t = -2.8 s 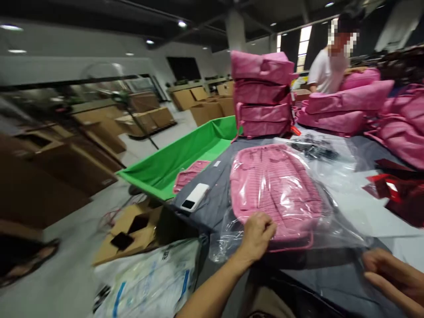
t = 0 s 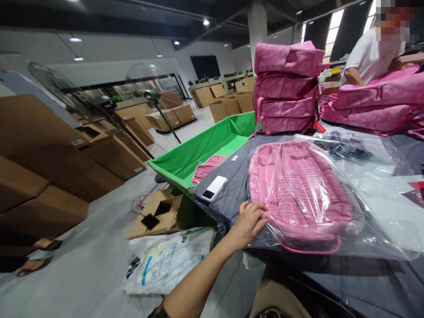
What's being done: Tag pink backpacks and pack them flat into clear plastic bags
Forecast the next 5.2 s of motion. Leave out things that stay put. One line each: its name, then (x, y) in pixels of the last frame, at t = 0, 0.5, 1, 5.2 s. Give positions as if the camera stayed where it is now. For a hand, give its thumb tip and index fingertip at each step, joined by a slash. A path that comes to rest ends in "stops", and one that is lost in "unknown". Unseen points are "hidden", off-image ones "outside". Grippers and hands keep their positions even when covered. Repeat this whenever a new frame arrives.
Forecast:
pink backpack: (298, 190) (301, 190) (303, 184) (203, 168)
clear plastic bag: (308, 199) (307, 196) (306, 189) (203, 167)
left hand: (268, 219)/(265, 224) (268, 220)/(266, 224) (270, 218)/(268, 221) (266, 167)/(267, 168)

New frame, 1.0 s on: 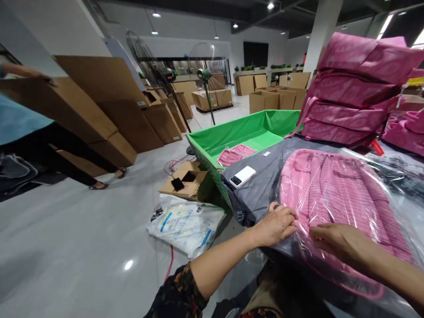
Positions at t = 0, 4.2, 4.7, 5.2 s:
pink backpack: (338, 208) (235, 155) stops
clear plastic bag: (341, 214) (235, 154) stops
pink backpack: hidden outside (395, 252) (384, 235)
left hand: (298, 230)/(295, 232) (319, 179)/(312, 178) unknown

